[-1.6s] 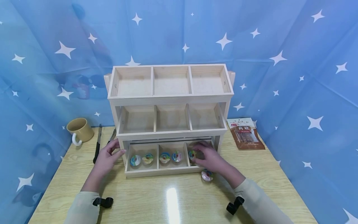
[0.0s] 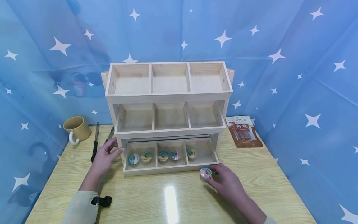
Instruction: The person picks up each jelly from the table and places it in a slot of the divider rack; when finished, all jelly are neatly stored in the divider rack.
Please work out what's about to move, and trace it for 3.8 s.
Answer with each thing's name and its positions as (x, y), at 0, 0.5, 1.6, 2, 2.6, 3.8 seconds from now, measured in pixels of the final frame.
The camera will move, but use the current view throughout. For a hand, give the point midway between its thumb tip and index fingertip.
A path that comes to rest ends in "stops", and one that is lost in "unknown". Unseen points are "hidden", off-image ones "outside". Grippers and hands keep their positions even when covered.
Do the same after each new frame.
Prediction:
pink jelly cup: (206, 173) (205, 174) (207, 154) (203, 153) stops
right hand: (210, 174) (208, 175) (211, 156) (209, 154) stops

